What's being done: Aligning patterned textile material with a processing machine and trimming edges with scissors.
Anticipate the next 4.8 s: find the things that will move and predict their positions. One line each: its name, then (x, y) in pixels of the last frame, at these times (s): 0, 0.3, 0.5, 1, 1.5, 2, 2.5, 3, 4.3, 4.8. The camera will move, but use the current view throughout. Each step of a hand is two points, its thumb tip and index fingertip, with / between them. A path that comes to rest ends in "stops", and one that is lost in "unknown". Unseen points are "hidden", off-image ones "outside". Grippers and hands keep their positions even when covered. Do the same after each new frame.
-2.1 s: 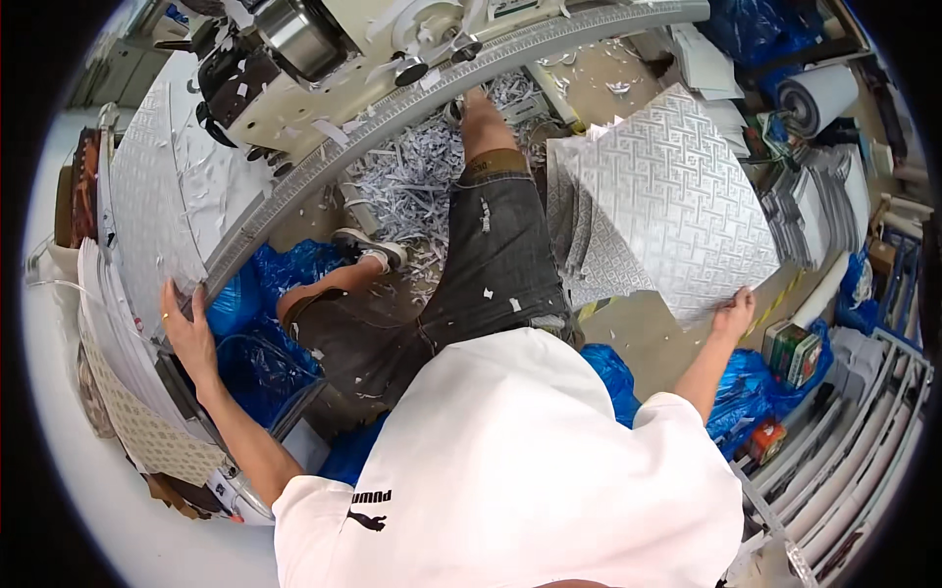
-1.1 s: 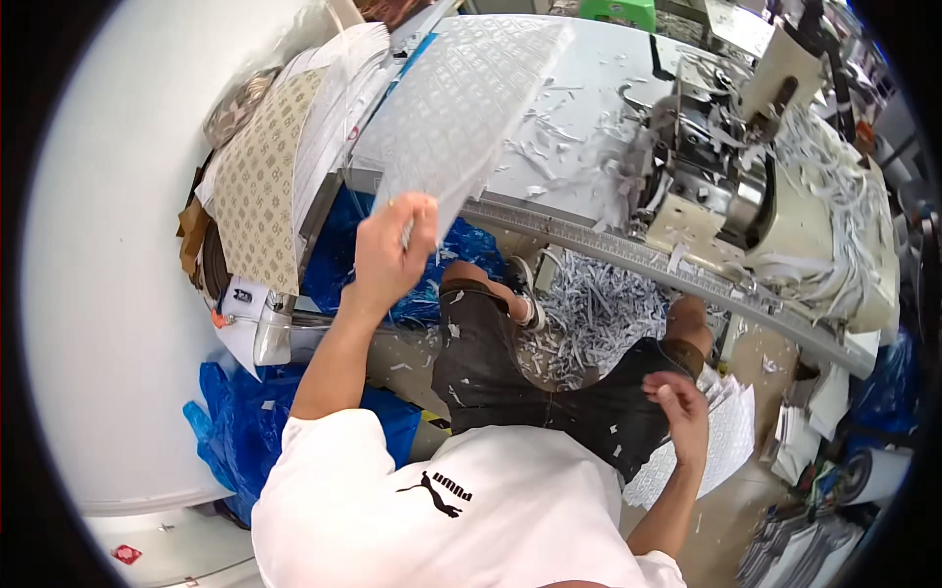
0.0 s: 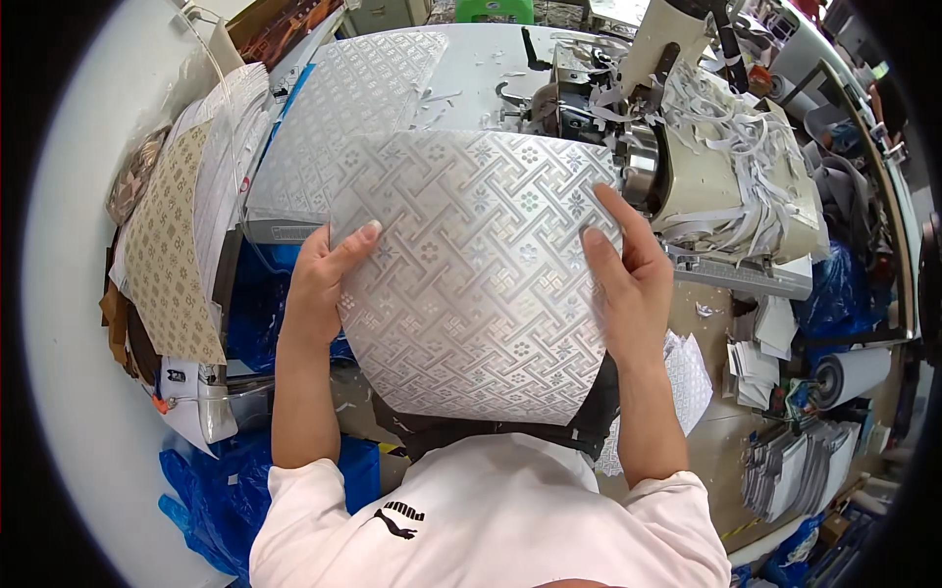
silver patterned textile sheet: (474, 272) (481, 247) (483, 244) (481, 252) (481, 257) (514, 246) (680, 267) (722, 326) (410, 247) (393, 255)
left hand: (369, 228)/(381, 217) (374, 204)/(388, 197) (365, 204)/(379, 197) (371, 210)/(383, 206) (367, 216)/(379, 209) (410, 200)/(419, 197) (622, 235)/(632, 236) (644, 372)/(638, 345) (232, 211)/(252, 195) (215, 239)/(233, 224)
right hand: (585, 238)/(595, 199) (599, 208)/(604, 177) (594, 215)/(597, 184) (583, 204)/(583, 175) (589, 216)/(596, 178) (631, 212)/(635, 181) (780, 238)/(778, 212) (758, 292)/(762, 230) (594, 187)/(589, 169) (544, 170)/(542, 148)

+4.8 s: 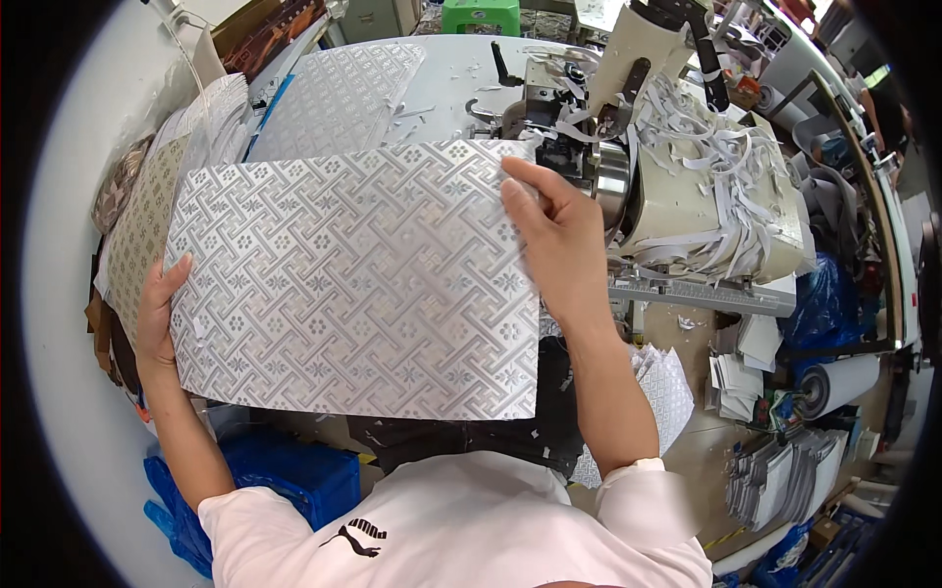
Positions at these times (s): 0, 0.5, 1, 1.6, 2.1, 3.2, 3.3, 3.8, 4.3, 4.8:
silver patterned textile sheet: (353, 282) (370, 290) (381, 269) (569, 285) (712, 292) (449, 311) (431, 308) (443, 273) (489, 264) (670, 284)
left hand: (189, 257)/(208, 240) (191, 270)/(207, 249) (211, 231)/(230, 213) (411, 265)/(424, 250) (617, 281)/(624, 274) (334, 292)/(349, 282) (319, 277)/(335, 270) (330, 239)/(346, 238) (380, 239)/(392, 239) (607, 270)/(614, 271)
right hand: (510, 194)/(511, 170) (548, 224)/(545, 199) (576, 204)/(574, 186) (756, 240)/(752, 225) (844, 269)/(847, 260) (558, 259)/(563, 227) (546, 244)/(551, 213) (564, 210)/(567, 190) (614, 217)/(617, 192) (771, 244)/(773, 223)

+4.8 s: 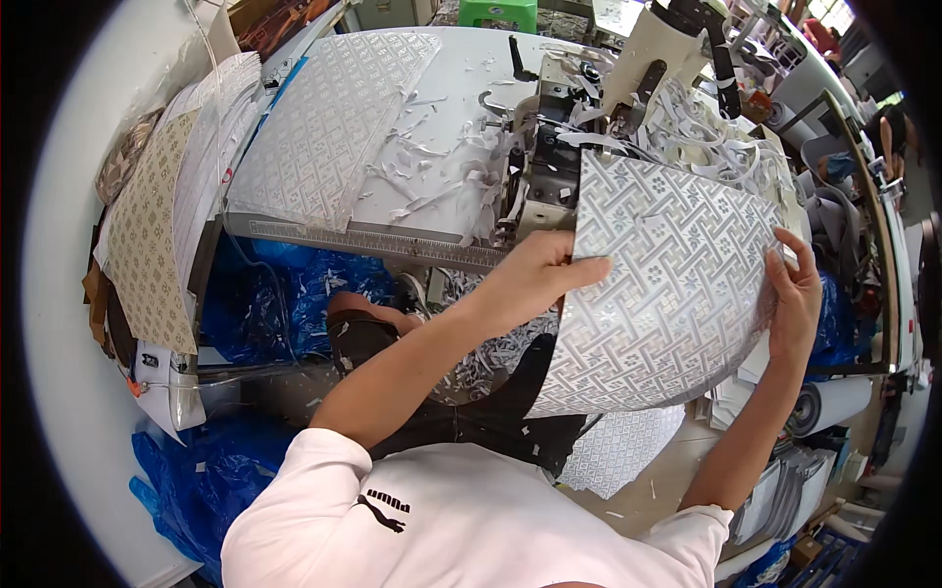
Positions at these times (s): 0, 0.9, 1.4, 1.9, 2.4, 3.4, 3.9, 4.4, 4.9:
silver patterned textile sheet: (670, 287) (744, 434) (621, 452) stops
silver patterned textile sheet: (327, 126) (327, 126) (327, 126) (320, 128) (389, 254) (441, 268) (607, 292) (679, 355) (541, 325)
left hand: (609, 267)/(615, 270) (315, 204)/(304, 169) (306, 189)/(302, 164) (330, 202)/(322, 185) (383, 432)/(395, 404) (350, 235)/(358, 227) (545, 283)/(554, 276) (649, 366)/(639, 341) (314, 354)/(324, 316)
right hand: (772, 253)/(774, 233) (673, 521)/(680, 521) (624, 474)/(624, 476) (617, 382)/(612, 373) (442, 208)/(441, 191) (572, 232)/(578, 199) (726, 260)/(728, 233) (795, 287)/(831, 236) (693, 295)/(688, 284)

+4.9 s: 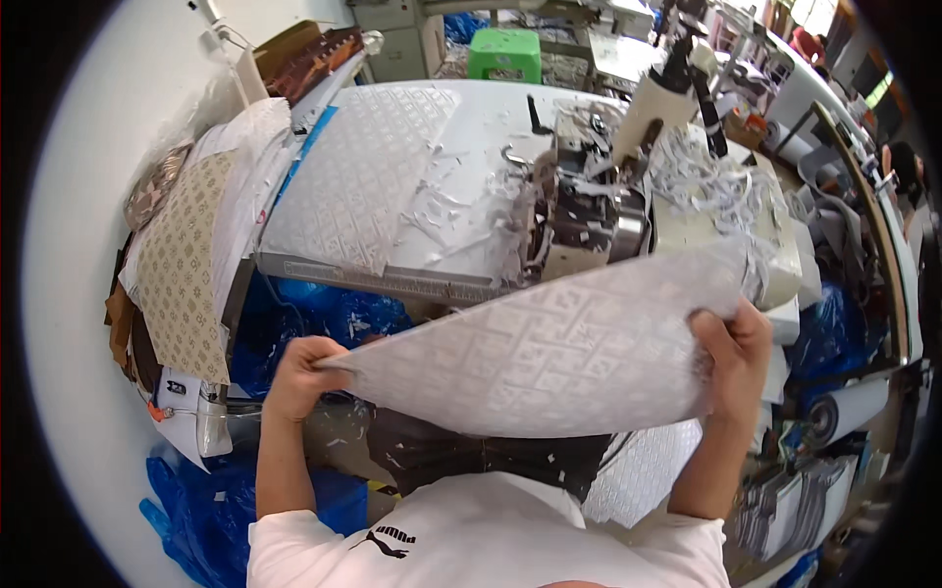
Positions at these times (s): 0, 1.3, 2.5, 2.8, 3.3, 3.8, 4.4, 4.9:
silver patterned textile sheet: (567, 353) (518, 305) (629, 357) (494, 311) (454, 311) (480, 286) (475, 288) (483, 286)
left hand: (355, 385)/(364, 350) (345, 290)/(355, 272) (538, 393)/(549, 361) (353, 306)/(373, 279) (361, 286)/(365, 270) (383, 292)/(382, 271) stops
right hand: (695, 314)/(691, 306) (687, 270)/(690, 246) (680, 353)/(672, 311) (585, 282)/(585, 255) (544, 251)/(554, 222) (571, 277)/(580, 250) (562, 260)/(570, 236) (570, 265)/(575, 241)

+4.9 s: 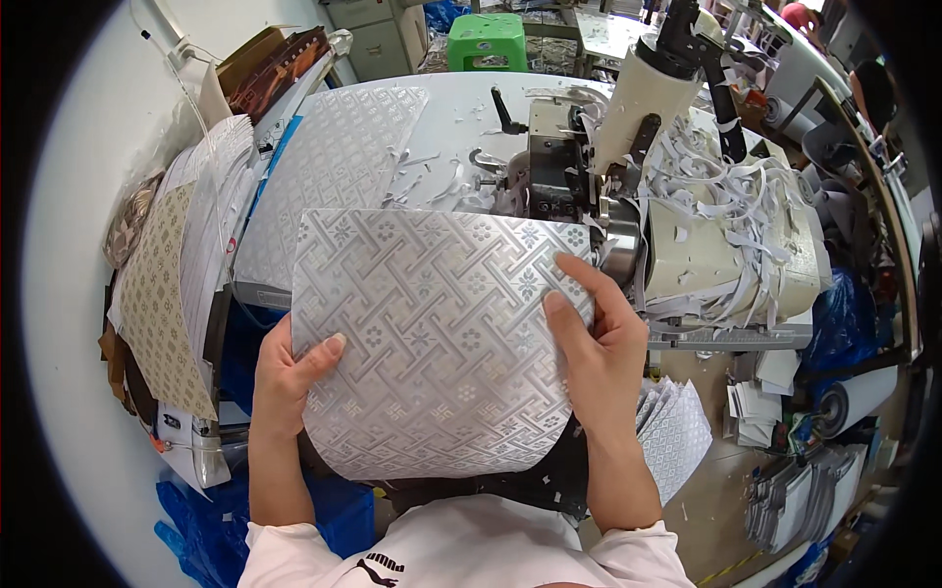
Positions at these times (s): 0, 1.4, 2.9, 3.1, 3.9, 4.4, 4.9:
silver patterned textile sheet: (439, 341) (436, 324) (551, 328) (627, 325) (687, 464) (673, 452) (673, 452)
left hand: (338, 341)/(340, 310) (342, 326)/(343, 294) (473, 339)/(475, 313) (562, 346)/(573, 322) (366, 281)/(356, 242) (308, 278)/(307, 254) (335, 283)/(322, 268)
right hand: (551, 299)/(558, 265) (559, 283)/(564, 252) (676, 286)/(679, 258) (737, 295)/(738, 266) (774, 516)/(783, 511) (644, 512)/(649, 521) (587, 409)/(588, 396)

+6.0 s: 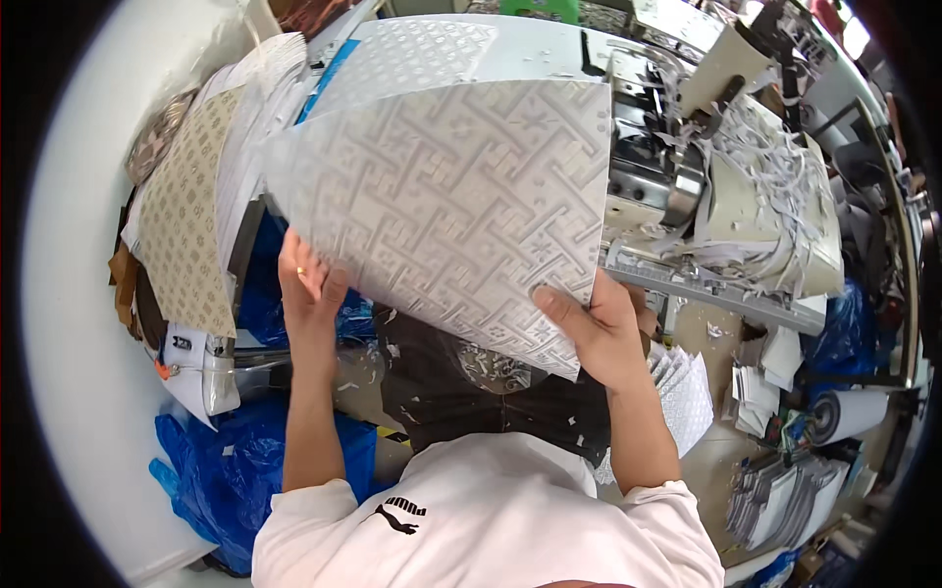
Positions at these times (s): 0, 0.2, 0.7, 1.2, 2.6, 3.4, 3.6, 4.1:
silver patterned textile sheet: (456, 206) (488, 269) (495, 255) (642, 289) (472, 300) (390, 255) (329, 294) (339, 403)
thin white trimmed strip: hidden hidden hidden hidden hidden (696, 228) (633, 269) (496, 278)
left hand: (353, 268)/(321, 231) (391, 261)/(396, 240) (419, 221)/(424, 215) (595, 268)/(597, 268) (299, 256)/(309, 236) (222, 235)/(225, 202) (179, 276)/(170, 237) (234, 449)/(221, 427)
right hand: (541, 292)/(540, 250) (608, 278)/(619, 227) (636, 221)/(639, 190) (757, 261)/(756, 230) (649, 265)/(660, 226) (738, 207)/(751, 189) (678, 220)/(691, 191) (472, 236)/(464, 204)

